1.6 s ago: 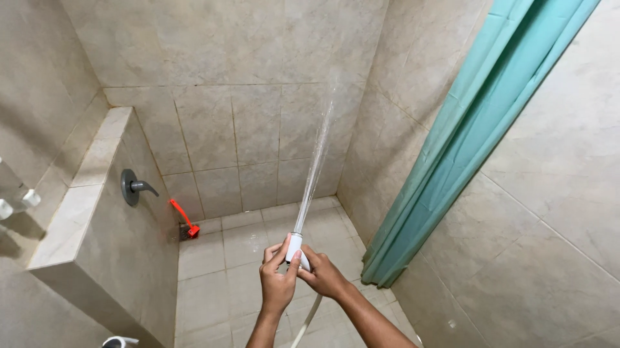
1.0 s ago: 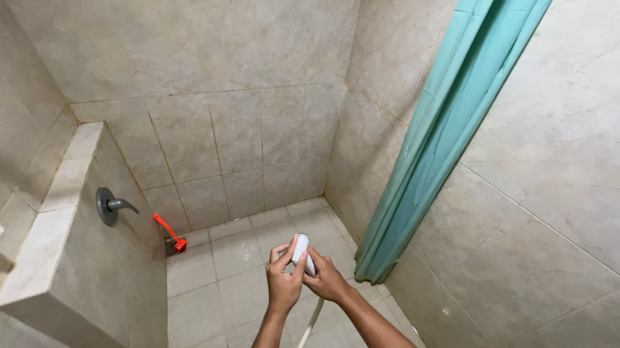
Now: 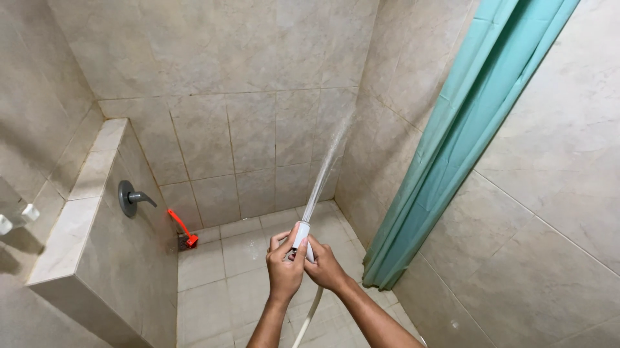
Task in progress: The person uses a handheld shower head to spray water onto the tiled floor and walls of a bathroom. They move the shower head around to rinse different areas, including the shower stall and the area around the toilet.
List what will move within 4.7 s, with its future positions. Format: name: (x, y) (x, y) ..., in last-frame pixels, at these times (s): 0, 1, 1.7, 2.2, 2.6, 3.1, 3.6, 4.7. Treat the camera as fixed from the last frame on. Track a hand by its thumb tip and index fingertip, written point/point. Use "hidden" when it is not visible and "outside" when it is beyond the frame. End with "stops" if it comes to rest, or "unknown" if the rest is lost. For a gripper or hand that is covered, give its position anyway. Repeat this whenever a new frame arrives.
white handheld shower sprayer with hose: (303, 239) (274, 238) (262, 242) (232, 249) (205, 257) (178, 275) (167, 281) (202, 253)
left hand: (305, 241)/(298, 224) (277, 244)/(268, 225) (265, 249)/(254, 230) (235, 256)/(221, 238) (212, 263)/(192, 247) (187, 279)/(161, 267) (177, 285)/(150, 275) (209, 259)/(190, 244)
right hand: (297, 254)/(297, 245) (271, 255)/(268, 238) (259, 259)/(256, 238) (232, 267)/(227, 245) (208, 274)/(201, 256) (187, 291)/(168, 274) (176, 299)/(166, 287) (206, 269)/(192, 251)

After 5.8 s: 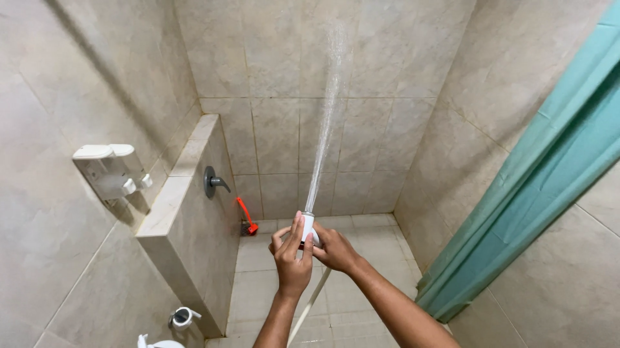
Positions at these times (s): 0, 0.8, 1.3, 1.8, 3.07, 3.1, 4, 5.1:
white handheld shower sprayer with hose: (308, 229) (357, 242) (390, 259) (407, 274) (399, 273) (398, 272) (343, 258) (271, 263)
left hand: (312, 236)/(304, 217) (359, 247)/(357, 229) (391, 262)/(391, 245) (408, 276)/(409, 260) (399, 278)/(401, 260) (398, 277)/(400, 259) (342, 268)/(340, 247) (275, 274)/(266, 254)
right hand: (305, 242)/(302, 221) (351, 255)/(350, 235) (382, 271)/(381, 261) (393, 284)/(394, 271) (393, 290)/(396, 269) (391, 289)/(394, 268) (342, 275)/(340, 252) (275, 280)/(268, 257)

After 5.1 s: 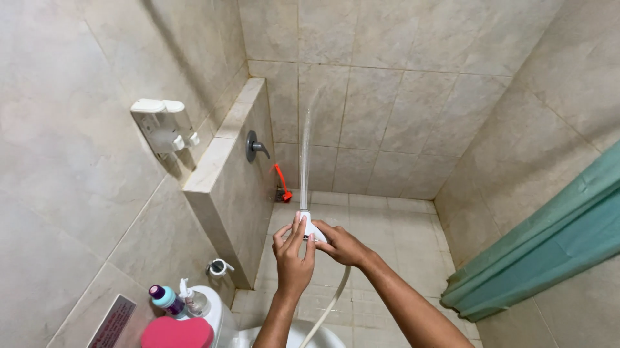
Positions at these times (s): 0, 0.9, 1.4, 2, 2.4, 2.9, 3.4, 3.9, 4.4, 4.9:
white handheld shower sprayer with hose: (309, 227) (309, 224) (322, 226) (299, 227) (295, 228) (291, 245) (283, 273) (281, 283) stops
left hand: (312, 238)/(306, 218) (313, 234)/(306, 213) (326, 236)/(320, 216) (304, 238)/(296, 217) (300, 240)/(291, 218) (298, 256)/(286, 235) (291, 281)/(276, 263) (287, 289)/(272, 273) (282, 285)/(271, 270) (284, 284)/(273, 271)
right hand: (311, 244)/(307, 221) (311, 240)/(304, 219) (324, 242)/(318, 221) (302, 244)/(295, 223) (298, 243)/(289, 225) (297, 261)/(285, 243) (291, 288)/(275, 272) (287, 296)/(272, 284) stops

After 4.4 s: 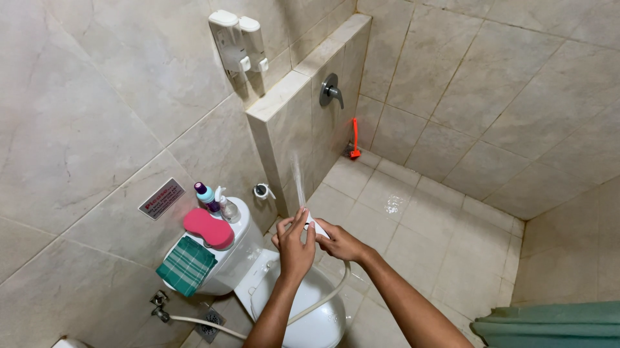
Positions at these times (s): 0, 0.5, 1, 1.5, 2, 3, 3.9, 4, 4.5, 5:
white handheld shower sprayer with hose: (313, 224) (315, 226) (329, 214) (351, 192) (373, 181) (456, 219) (512, 270) (513, 274) (512, 275) (500, 265)
left hand: (312, 228)/(307, 211) (315, 228)/(310, 212) (328, 219)/(325, 202) (351, 201)/(350, 181) (371, 193)/(373, 171) (451, 231)/(464, 210) (508, 281)/(528, 262) (509, 284)/(530, 264) (510, 287)/(529, 261) (497, 276)/(513, 251)
right hand: (313, 234)/(303, 219) (315, 235)/(306, 221) (329, 227)/(323, 210) (348, 206)/(348, 184) (368, 196)/(371, 171) (444, 233)/(456, 210) (494, 277)/(508, 259) (495, 279)/(511, 261) (491, 284)/(507, 266) (479, 276)/(492, 257)

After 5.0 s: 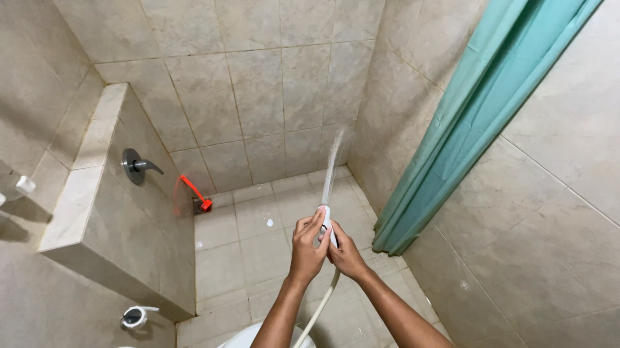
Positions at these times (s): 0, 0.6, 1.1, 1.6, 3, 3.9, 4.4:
white handheld shower sprayer with hose: (326, 222) (286, 224) (242, 232) (210, 245) (212, 223) (297, 212) (336, 214)
left hand: (328, 231)/(324, 209) (289, 233)/(282, 212) (246, 242)/(235, 223) (214, 253)/(199, 235) (221, 240)/(206, 221) (299, 226)/(294, 204) (340, 229)/(340, 209)
right hand: (324, 238)/(321, 219) (287, 239)/(281, 221) (246, 245)/(238, 229) (216, 258)/(206, 239) (220, 238)/(208, 217) (296, 226)/(294, 202) (330, 228)/(328, 211)

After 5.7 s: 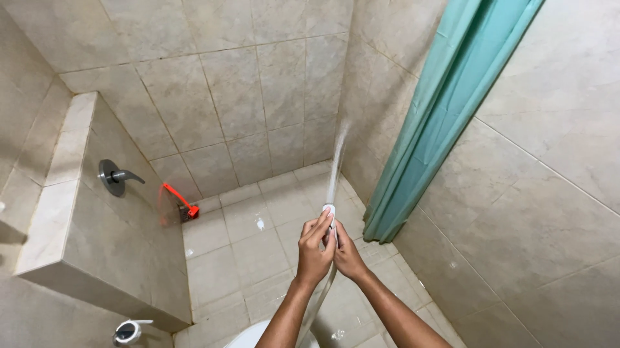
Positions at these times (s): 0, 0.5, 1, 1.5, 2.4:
white handheld shower sprayer with hose: (330, 220) (302, 219) (262, 217) (208, 219) (150, 257)
left hand: (332, 232)/(332, 212) (303, 229)/(300, 211) (262, 225)/(257, 208) (212, 224)/(200, 209) (159, 258)/(131, 255)
right hand: (325, 237)/(326, 216) (300, 234)/(298, 215) (264, 232)/(259, 217) (215, 233)/(205, 221) (162, 275)/(145, 263)

